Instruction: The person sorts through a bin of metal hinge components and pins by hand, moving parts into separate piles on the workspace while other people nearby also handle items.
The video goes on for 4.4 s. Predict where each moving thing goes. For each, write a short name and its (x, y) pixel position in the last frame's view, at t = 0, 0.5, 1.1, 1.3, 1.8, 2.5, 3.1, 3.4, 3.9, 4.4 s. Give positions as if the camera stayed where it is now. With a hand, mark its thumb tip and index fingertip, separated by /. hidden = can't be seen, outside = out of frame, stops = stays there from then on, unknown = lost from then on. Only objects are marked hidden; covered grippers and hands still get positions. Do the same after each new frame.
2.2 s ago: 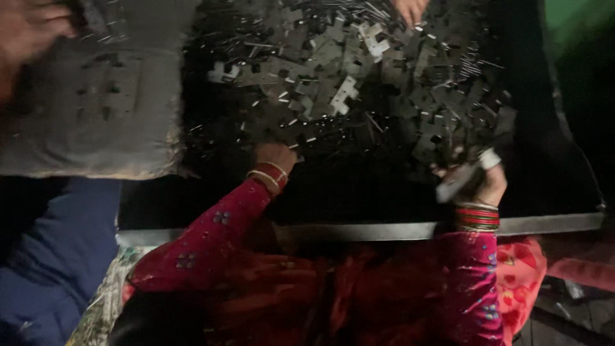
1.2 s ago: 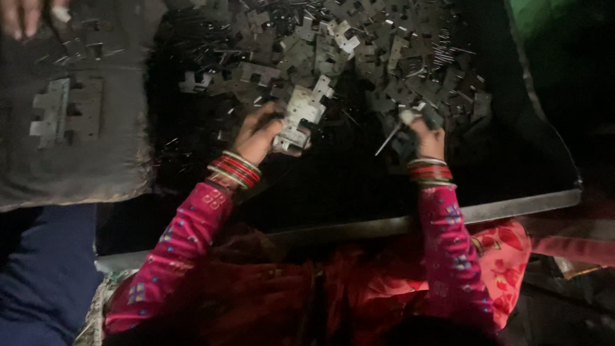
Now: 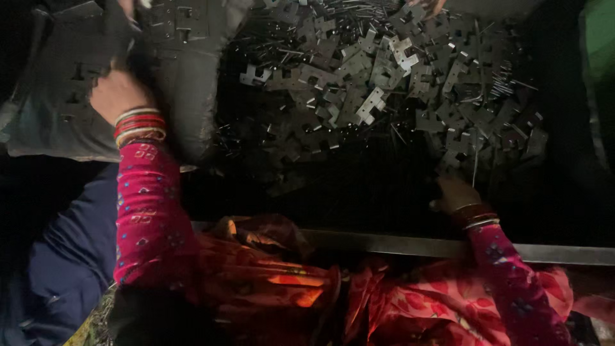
notched metal hinge leaf: hidden hidden hidden (344, 132) (345, 129) (306, 107) (354, 148) (208, 51) hidden hidden
notched metal hinge leaf: hidden (438, 187) (439, 156) (403, 166) (433, 172) hidden hidden hidden hidden hidden
notched metal hinge leaf: hidden hidden hidden hidden hidden hidden hidden (450, 168) (470, 186) (411, 150)
left hand: (129, 79)/(121, 82) (304, 134)/(299, 135) (306, 150)/(300, 143) (338, 137)/(331, 130) (343, 121)/(349, 115) (308, 124)/(305, 103) (337, 168)/(342, 156) (206, 77)/(204, 78) (310, 124)/(309, 127) (335, 136)/(326, 135)
right hand: (433, 206)/(439, 184) (428, 199)/(432, 177) (419, 163)/(431, 161) (392, 173)/(401, 168) (448, 162)/(430, 155) (447, 160)/(462, 156) (425, 170)/(442, 166) (440, 173)/(438, 157) (502, 164)/(483, 158) (400, 156)/(407, 151)

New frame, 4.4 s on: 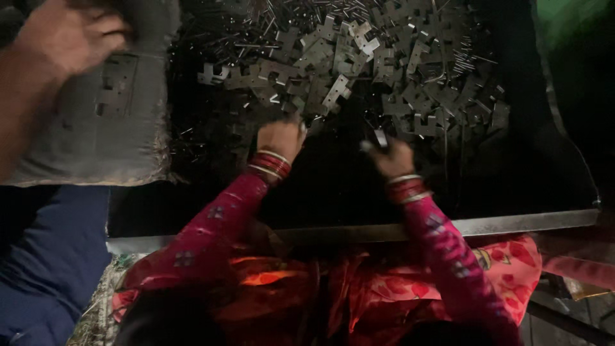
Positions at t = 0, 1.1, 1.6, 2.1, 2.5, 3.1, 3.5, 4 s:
notched metal hinge leaf: (378, 137) (348, 163) (288, 113) (93, 71) (99, 92) (99, 92) (99, 92) hidden
notched metal hinge leaf: hidden hidden hidden (419, 155) (438, 144) (374, 145) (371, 140) (353, 170)
notched metal hinge leaf: hidden hidden hidden hidden hidden (258, 115) (286, 101) (342, 168)
left hand: (301, 132)/(292, 131) (341, 170)/(331, 152) (292, 134)/(296, 107) (99, 77)/(94, 75) (250, 112)/(237, 110) (263, 136)/(257, 126) (270, 106)/(267, 80) (353, 178)/(340, 148)
right hand: (368, 145)/(374, 139) (365, 156)/(353, 156) (422, 138)/(430, 129) (422, 129)/(422, 124) (442, 158)/(438, 142) (360, 151)/(373, 147) (369, 144)/(373, 137) (352, 177)/(351, 174)

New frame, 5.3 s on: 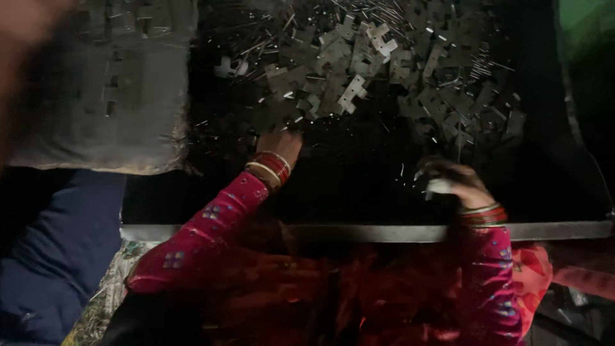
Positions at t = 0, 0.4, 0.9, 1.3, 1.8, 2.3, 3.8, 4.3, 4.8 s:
notched metal hinge leaf: (437, 175) (455, 158) (438, 157) (433, 178) hidden hidden hidden hidden hidden
notched metal hinge leaf: hidden hidden (316, 142) (325, 137) (326, 131) (83, 72) (81, 90) hidden hidden
notched metal hinge leaf: hidden hidden hidden hidden hidden hidden (279, 106) (312, 109) (343, 138)
notched metal hinge leaf: hidden hidden hidden hidden hidden hidden (327, 154) (404, 131) (350, 134)
left hand: (297, 150)/(295, 147) (297, 149)/(299, 135) (323, 127)/(322, 123) (332, 122)/(329, 112) (319, 144)/(321, 119) (78, 91)/(53, 77) (276, 128)/(267, 109) (314, 97)/(314, 84) (336, 156)/(331, 145)
right hand: (429, 188)/(420, 170) (472, 143)/(463, 140) (430, 162)/(444, 158) (441, 164)/(437, 162) (386, 173)/(402, 167) (434, 189)/(446, 183) (338, 159)/(334, 149) (384, 134)/(384, 126) (365, 150)/(353, 150)

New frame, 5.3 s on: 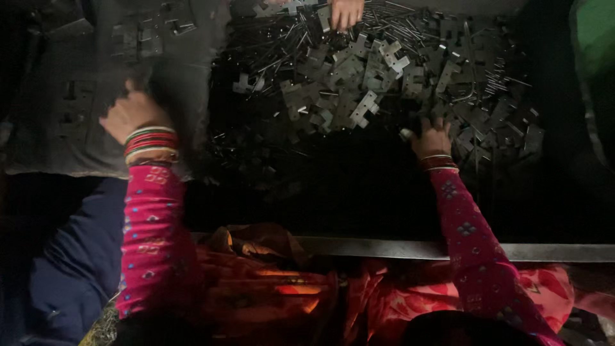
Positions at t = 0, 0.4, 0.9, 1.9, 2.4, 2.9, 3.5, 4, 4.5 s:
notched metal hinge leaf: (146, 82) (142, 103) (142, 103) hidden hidden hidden hidden hidden hidden
notched metal hinge leaf: hidden (412, 150) (424, 174) (384, 168) hidden hidden hidden hidden hidden
notched metal hinge leaf: hidden hidden hidden (328, 155) (189, 84) (138, 102) (138, 102) (138, 102) hidden
notched metal hinge leaf: hidden hidden hidden hidden hidden hidden (286, 144) (307, 126) (347, 179)
notched metal hinge leaf: hidden hidden hidden hidden hidden (361, 182) (379, 171) (397, 147) (355, 178)
left hand: (141, 89)/(137, 105) (292, 138)/(287, 133) (281, 145)/(284, 128) (326, 137)/(326, 138) (200, 110)/(197, 112) (273, 129)/(270, 131) (297, 180)/(289, 171) (289, 106)/(307, 106) (354, 191)/(344, 171)
right hand: (409, 135)/(422, 116) (399, 160)/(408, 150) (453, 139)/(433, 146) (392, 150)/(379, 159) (350, 189)/(364, 178) (356, 194)/(364, 175) (366, 177)/(377, 165) (380, 148)/(381, 143) (360, 172)/(348, 175)

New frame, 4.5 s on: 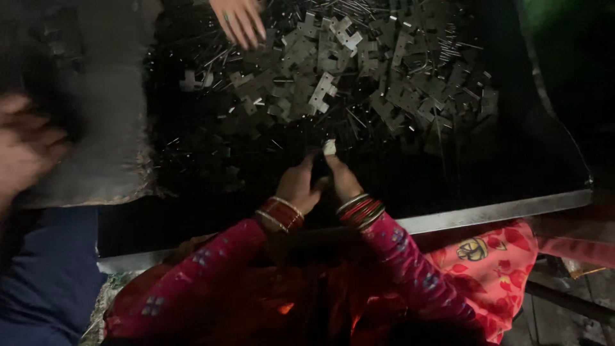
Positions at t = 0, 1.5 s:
notched metal hinge leaf: (315, 165) (48, 127)
notched metal hinge leaf: (323, 163) (27, 130)
left hand: (325, 176)/(312, 157) (254, 110)/(251, 110)
right hand: (329, 156)/(318, 161) (337, 117)/(332, 109)

